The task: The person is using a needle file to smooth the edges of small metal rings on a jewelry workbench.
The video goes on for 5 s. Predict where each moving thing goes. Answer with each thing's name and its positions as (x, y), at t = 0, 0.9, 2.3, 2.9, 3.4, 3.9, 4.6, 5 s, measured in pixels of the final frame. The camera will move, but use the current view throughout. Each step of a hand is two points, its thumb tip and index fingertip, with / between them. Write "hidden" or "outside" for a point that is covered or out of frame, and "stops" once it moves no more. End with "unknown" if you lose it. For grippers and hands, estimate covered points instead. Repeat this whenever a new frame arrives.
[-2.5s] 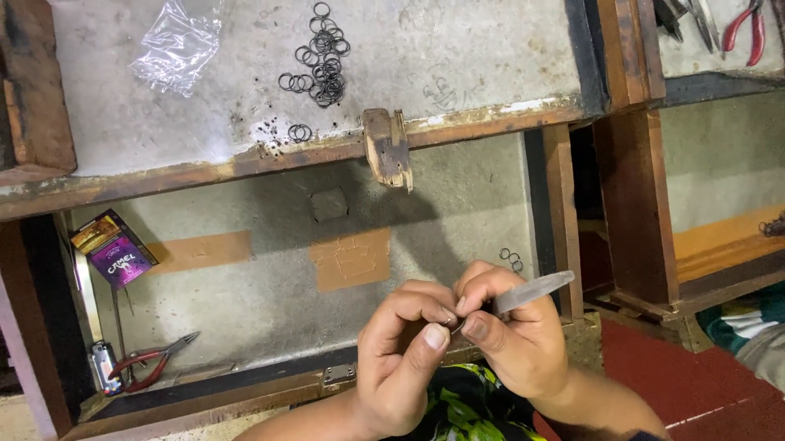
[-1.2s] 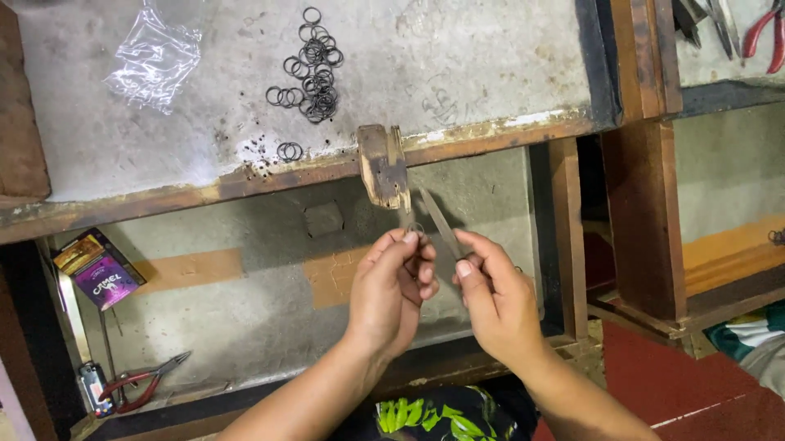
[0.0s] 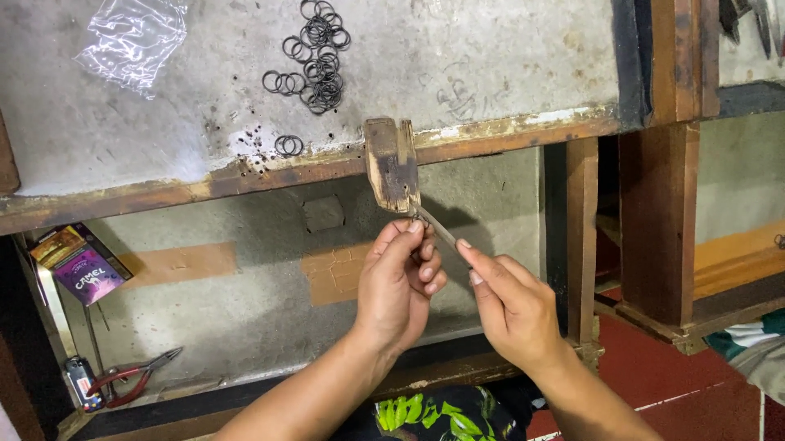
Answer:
left hand: (420, 228)/(422, 236) (421, 229)/(428, 236) (414, 226)/(411, 226) (425, 220)/(418, 223) (421, 225)/(416, 221) (428, 226)/(422, 221) (418, 224)/(423, 237) (422, 228)/(421, 238)

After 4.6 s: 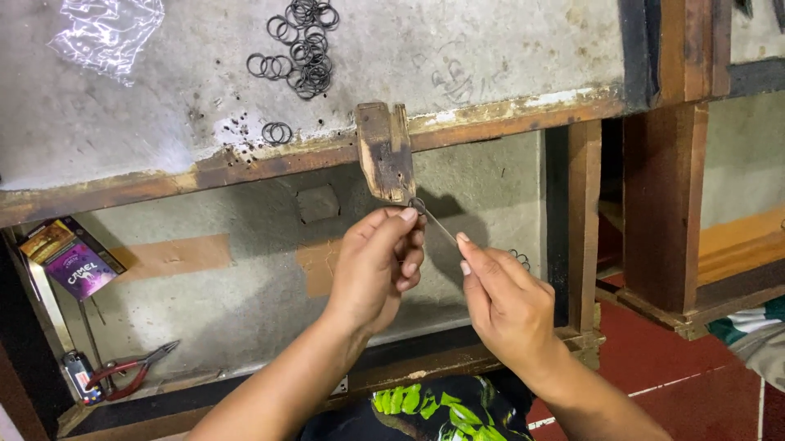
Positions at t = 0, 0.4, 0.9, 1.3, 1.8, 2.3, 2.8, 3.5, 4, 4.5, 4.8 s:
metal needle file: (446, 232) (449, 229) (447, 229) (437, 220) (453, 231) (436, 210) (408, 191) (430, 214) (428, 206) (407, 187) (411, 197)
right hand: (470, 261)/(464, 238) (472, 262)/(468, 236) (477, 260)/(470, 236) (467, 243)/(451, 226) (483, 261)/(470, 246) (472, 239)/(456, 225) (448, 220)/(436, 207) (463, 240)/(451, 228) (460, 229)/(448, 219) (447, 216)/(435, 204) (450, 222)/(437, 211)

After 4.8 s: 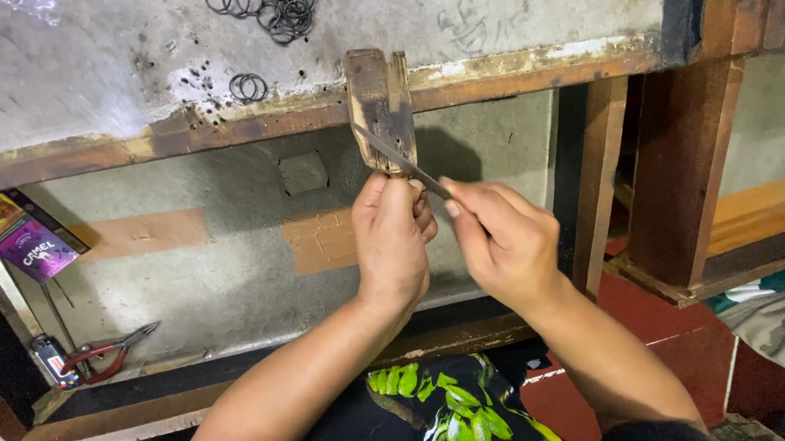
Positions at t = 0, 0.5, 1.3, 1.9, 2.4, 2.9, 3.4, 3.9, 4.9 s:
metal needle file: (411, 169) (426, 179) (428, 178) (433, 185) (428, 182) (453, 174) (455, 199) (425, 178) (425, 177)
right hand: (455, 198)/(440, 185) (466, 202)/(453, 193) (472, 202)/(456, 193) (474, 210)/(459, 201) (469, 209)/(457, 200) (490, 206)/(478, 189) (490, 223)/(483, 210) (463, 205)/(454, 188) (464, 201)/(455, 186)

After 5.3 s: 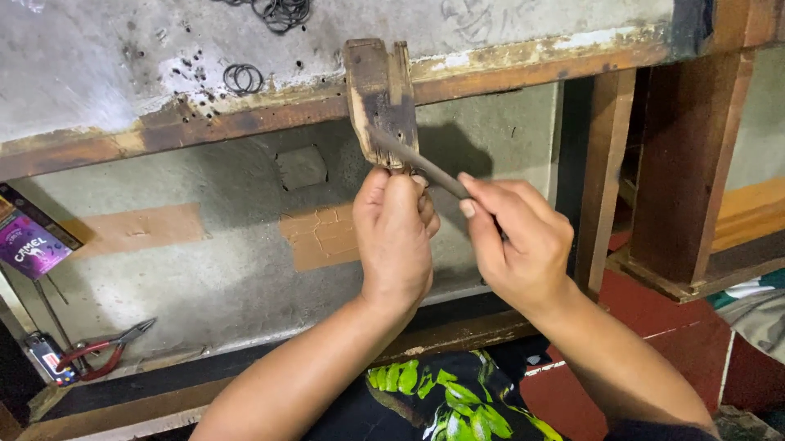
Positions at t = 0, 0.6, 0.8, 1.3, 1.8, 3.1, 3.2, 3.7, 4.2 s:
metal needle file: (429, 169) (420, 167) (409, 145) (460, 190) (435, 174) (413, 147) (438, 159) (526, 213) (578, 245)
small dark metal ring: (418, 176) (419, 176) (419, 175) (413, 171) (413, 175) (410, 172) (412, 173) (474, 268) (503, 298)
left hand: (420, 180)/(411, 190) (419, 183)/(411, 191) (419, 182)/(411, 192) (413, 178)/(411, 189) (412, 181)/(409, 192) (408, 182)/(407, 191) (408, 182)/(409, 191) (473, 278)/(470, 272) (498, 326)/(484, 296)
right hand: (469, 197)/(460, 178) (464, 194)/(454, 177) (451, 174)/(444, 156) (493, 218)/(489, 202) (476, 198)/(468, 182) (452, 179)/(447, 162) (470, 189)/(462, 171) (503, 255)/(485, 231) (526, 289)/(504, 277)

